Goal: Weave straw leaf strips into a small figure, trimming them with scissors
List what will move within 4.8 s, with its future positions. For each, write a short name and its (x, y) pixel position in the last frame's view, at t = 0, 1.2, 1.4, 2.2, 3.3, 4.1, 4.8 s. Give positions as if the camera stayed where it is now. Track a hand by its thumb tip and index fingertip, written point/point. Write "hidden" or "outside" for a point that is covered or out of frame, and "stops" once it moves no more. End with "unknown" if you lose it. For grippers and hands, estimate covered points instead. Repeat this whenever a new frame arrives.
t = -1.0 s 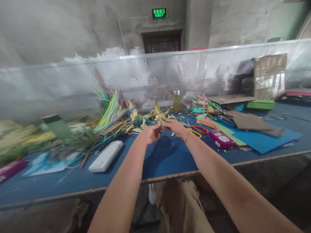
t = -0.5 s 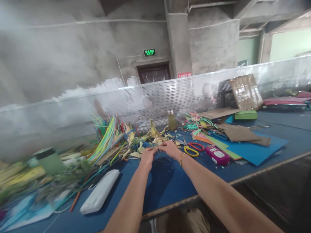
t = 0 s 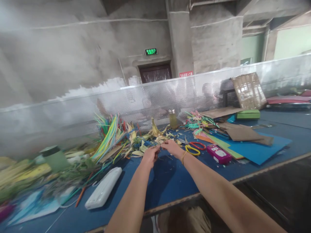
right hand: (162, 147)/(163, 149) (160, 147)/(162, 148) (160, 147)/(163, 149) (162, 149)/(164, 151) (162, 141)/(164, 143) (160, 145)/(163, 147) (161, 145)/(162, 147)

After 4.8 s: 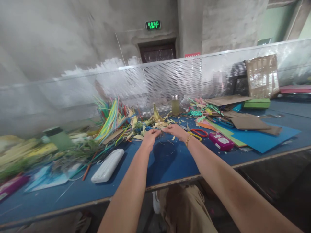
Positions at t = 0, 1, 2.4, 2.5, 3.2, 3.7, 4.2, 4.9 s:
small woven straw leaf figure: (161, 131) (161, 132) (161, 133) (160, 132) (162, 133) (163, 134) (159, 131) (170, 135)
left hand: (163, 131)/(160, 133) (164, 135)/(161, 133) (164, 134)/(160, 132) (165, 135)/(160, 133) (162, 132)/(161, 132) (164, 133)/(161, 135) (159, 129)/(157, 130) (171, 141)/(168, 141)
right hand: (162, 131)/(163, 132) (163, 131)/(165, 134) (162, 135)/(163, 136) (163, 136)/(164, 137) (163, 135)/(165, 136) (163, 136)/(166, 134) (160, 130)/(162, 130) (168, 119)/(171, 124)

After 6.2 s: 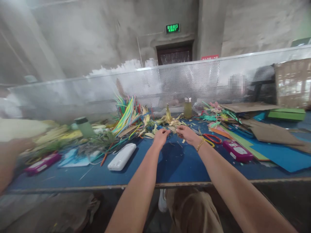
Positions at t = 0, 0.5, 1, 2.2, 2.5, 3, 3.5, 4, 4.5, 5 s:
left hand: (170, 131)/(169, 135) (173, 129)/(172, 130) (176, 132)/(174, 134) (177, 133)/(175, 134) (175, 132)/(173, 133) (174, 131)/(172, 131) (171, 131)/(169, 130) (172, 128)/(171, 130) (173, 129)/(170, 132) (173, 133)/(171, 133)

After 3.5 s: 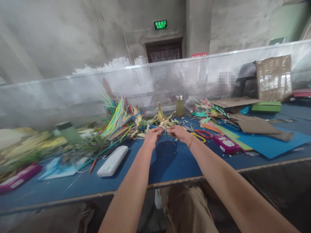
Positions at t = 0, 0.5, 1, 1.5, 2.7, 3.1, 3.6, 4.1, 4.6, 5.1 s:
left hand: (164, 130)/(162, 129) (164, 127)/(164, 129) (166, 128)/(163, 131) (166, 132)/(164, 132) (168, 133)/(164, 133) (166, 133)/(163, 132) (168, 133)/(166, 134) (169, 132)/(167, 134) (168, 132)/(165, 133) (164, 129)/(163, 133)

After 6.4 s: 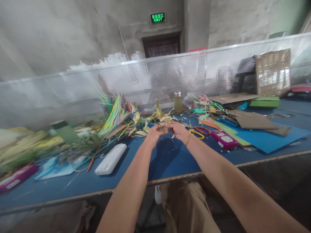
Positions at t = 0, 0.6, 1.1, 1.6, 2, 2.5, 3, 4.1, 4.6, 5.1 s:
left hand: (170, 132)/(166, 127) (168, 131)/(164, 127) (163, 124)/(163, 125) (169, 130)/(165, 131) (169, 130)/(166, 132) (163, 127)/(163, 129) (166, 128)/(164, 130) (165, 129)/(163, 131) (165, 131)/(162, 133) (164, 130)/(164, 130)
right hand: (165, 125)/(167, 125) (169, 120)/(170, 120) (165, 125)/(166, 125) (164, 124)/(165, 125) (166, 122)/(167, 124) (167, 120)/(169, 123) (164, 124)/(166, 125) (164, 129)/(164, 127) stops

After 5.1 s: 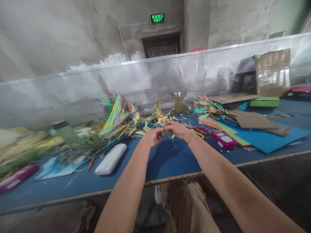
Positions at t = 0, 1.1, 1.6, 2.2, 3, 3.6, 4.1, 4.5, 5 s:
right hand: (165, 129)/(166, 125) (162, 127)/(165, 129) (165, 122)/(167, 124) (165, 127)/(166, 124) (164, 129)/(165, 125) (164, 129)/(166, 126) (164, 129)/(165, 126) (165, 130)/(166, 127) (163, 128)/(166, 129)

